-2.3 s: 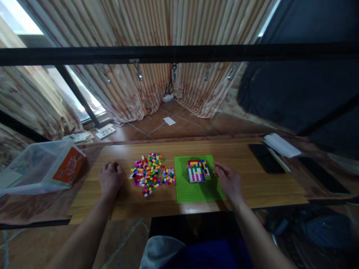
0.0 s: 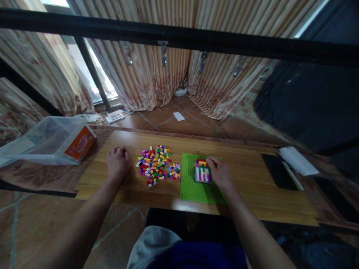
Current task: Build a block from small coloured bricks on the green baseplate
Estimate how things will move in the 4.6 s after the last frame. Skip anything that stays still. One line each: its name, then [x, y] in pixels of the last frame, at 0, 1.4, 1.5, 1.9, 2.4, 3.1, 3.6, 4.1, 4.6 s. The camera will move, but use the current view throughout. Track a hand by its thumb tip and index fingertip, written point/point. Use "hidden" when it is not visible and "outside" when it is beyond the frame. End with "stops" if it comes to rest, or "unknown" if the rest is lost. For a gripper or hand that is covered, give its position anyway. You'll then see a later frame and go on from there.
small white brick: hidden hidden hidden hidden [167, 165] [165, 166] [165, 160] [197, 165] [217, 165]
right hand: [208, 159]/[204, 161] [159, 167]/[156, 165] [159, 166]/[156, 163] [161, 166]/[158, 165] [167, 162]/[166, 162] [164, 164]/[165, 164] [164, 162]/[163, 160] [196, 169]/[197, 162] [217, 165]/[214, 163]

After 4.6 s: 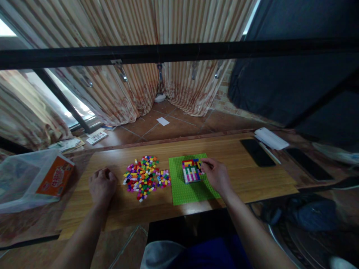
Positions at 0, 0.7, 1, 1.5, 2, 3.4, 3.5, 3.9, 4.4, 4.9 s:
small yellow brick: hidden hidden hidden hidden hidden [194, 167] [204, 166] [200, 164] [196, 163] hidden
right hand: [201, 163]/[199, 161] [199, 160]/[196, 160] [199, 158]/[200, 155] [195, 160]/[195, 160] [160, 166]/[157, 166] [196, 165]/[197, 161] [203, 165]/[204, 162] [200, 163]/[199, 163] [198, 162]/[196, 163] [197, 159]/[197, 158]

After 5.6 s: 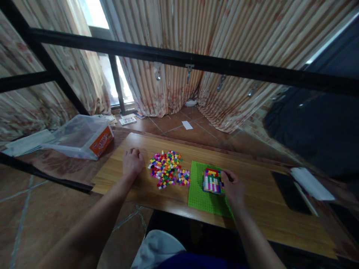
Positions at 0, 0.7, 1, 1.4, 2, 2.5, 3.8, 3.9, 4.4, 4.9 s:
small green brick: hidden hidden [173, 155] [210, 171] [224, 174] [224, 173] hidden hidden hidden hidden
right hand: [223, 172]/[221, 172] [171, 157]/[173, 157] [175, 158]/[171, 158] [212, 174]/[208, 170] [225, 173]/[222, 172] [223, 174]/[222, 173] [196, 181]/[191, 180] [195, 181]/[189, 180] [188, 187]/[184, 189] [204, 185]/[199, 183]

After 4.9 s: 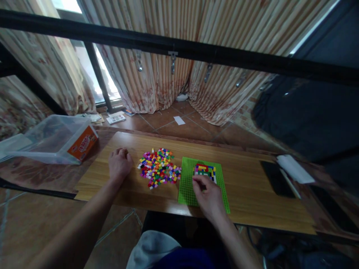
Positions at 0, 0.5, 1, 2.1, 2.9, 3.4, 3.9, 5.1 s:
small pink brick: [194, 178] [215, 169] [213, 169] hidden hidden hidden hidden hidden
small purple brick: hidden hidden hidden hidden hidden [206, 179] [214, 171] [215, 170]
right hand: [195, 181]/[191, 180] [217, 170]/[215, 170] [213, 170]/[212, 169] [214, 170]/[214, 166] [176, 170]/[175, 172] [207, 182]/[204, 179] [217, 172]/[212, 170] [214, 170]/[214, 169]

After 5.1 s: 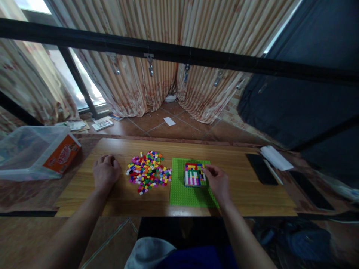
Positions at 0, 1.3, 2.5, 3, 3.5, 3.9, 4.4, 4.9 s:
left hand: [115, 161]/[114, 158] [115, 162]/[116, 160] [115, 161]/[115, 158] [115, 161]/[114, 157] [115, 161]/[114, 158] [115, 161]/[114, 158] [114, 159]/[114, 158] [178, 172]/[176, 160]
right hand: [203, 168]/[203, 167] [179, 170]/[174, 169] [209, 170]/[206, 171] [205, 168]/[203, 170] [205, 167]/[203, 169] [204, 166]/[201, 168] [211, 166]/[203, 168] [237, 177]/[230, 175]

